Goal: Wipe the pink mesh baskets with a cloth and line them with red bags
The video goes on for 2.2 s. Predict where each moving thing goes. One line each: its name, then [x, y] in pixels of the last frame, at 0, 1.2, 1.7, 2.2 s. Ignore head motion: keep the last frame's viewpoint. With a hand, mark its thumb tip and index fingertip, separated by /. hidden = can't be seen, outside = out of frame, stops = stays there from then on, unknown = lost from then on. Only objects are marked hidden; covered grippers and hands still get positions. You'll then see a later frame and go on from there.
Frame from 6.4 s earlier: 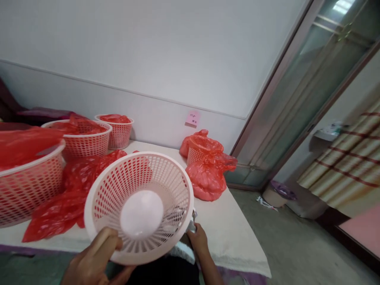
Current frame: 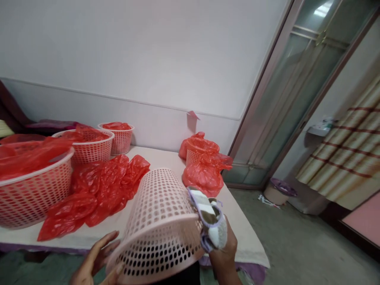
pink mesh basket: [160, 226] [167, 206] [156, 199] [163, 208]
brown and white striped cloth: [210, 219] hidden [177, 254] [213, 245]

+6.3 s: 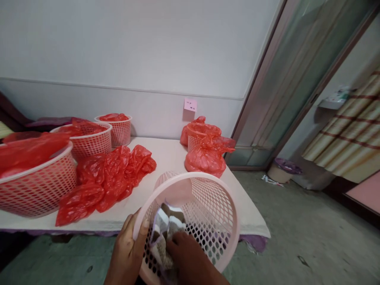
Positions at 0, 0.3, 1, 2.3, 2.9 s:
pink mesh basket: [186, 222] [185, 221] [193, 206] [186, 213] [188, 214]
brown and white striped cloth: [166, 236] [166, 233] [166, 225] [161, 239] [159, 235]
left hand: [147, 220]/[148, 209] [144, 212]/[147, 205] [155, 218]/[154, 207] [149, 205]/[152, 203] [148, 212]/[151, 205]

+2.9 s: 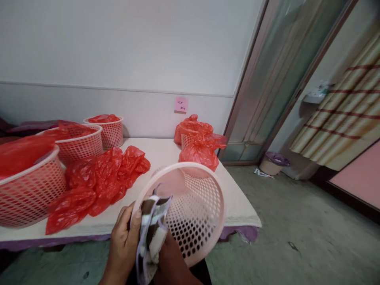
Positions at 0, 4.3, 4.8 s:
pink mesh basket: [179, 211] hidden [190, 224]
brown and white striped cloth: [152, 234] [160, 244] [165, 228]
right hand: [143, 249]/[138, 228] [155, 247]/[147, 230] unknown

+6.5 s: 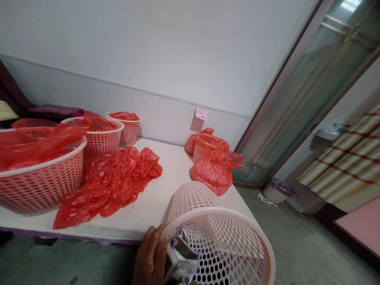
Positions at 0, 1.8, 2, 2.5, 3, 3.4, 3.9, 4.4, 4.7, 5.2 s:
pink mesh basket: [209, 237] [215, 263] [211, 259] [201, 250] [201, 257] [195, 246] [194, 245] [201, 255] [207, 255] [199, 249]
brown and white striped cloth: hidden hidden hidden [162, 253] [168, 238] [169, 276] [168, 277] [165, 255] [174, 238] [166, 276]
left hand: [160, 243]/[163, 227] [164, 238]/[165, 223] [167, 232]/[165, 220] [152, 254]/[153, 238] [152, 253]/[157, 239] [150, 228]/[151, 217] [155, 226]/[151, 219] [154, 256]/[154, 238] [161, 260]/[164, 241] [156, 239]/[155, 232]

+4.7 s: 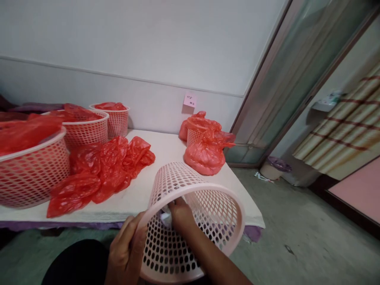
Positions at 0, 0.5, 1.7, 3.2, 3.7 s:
pink mesh basket: [189, 222] [180, 217] [186, 222] [184, 220] [177, 208]
brown and white striped cloth: [166, 215] [156, 246] [166, 214] [162, 241] [155, 242]
left hand: [142, 229]/[146, 214] [134, 211]/[137, 207] [141, 227]/[146, 211] [137, 213]/[140, 201] [137, 204]/[136, 198]
right hand: [170, 210]/[168, 205] [156, 266]/[151, 249] [171, 220]/[166, 209] [164, 253]/[160, 241] [156, 257]/[149, 239]

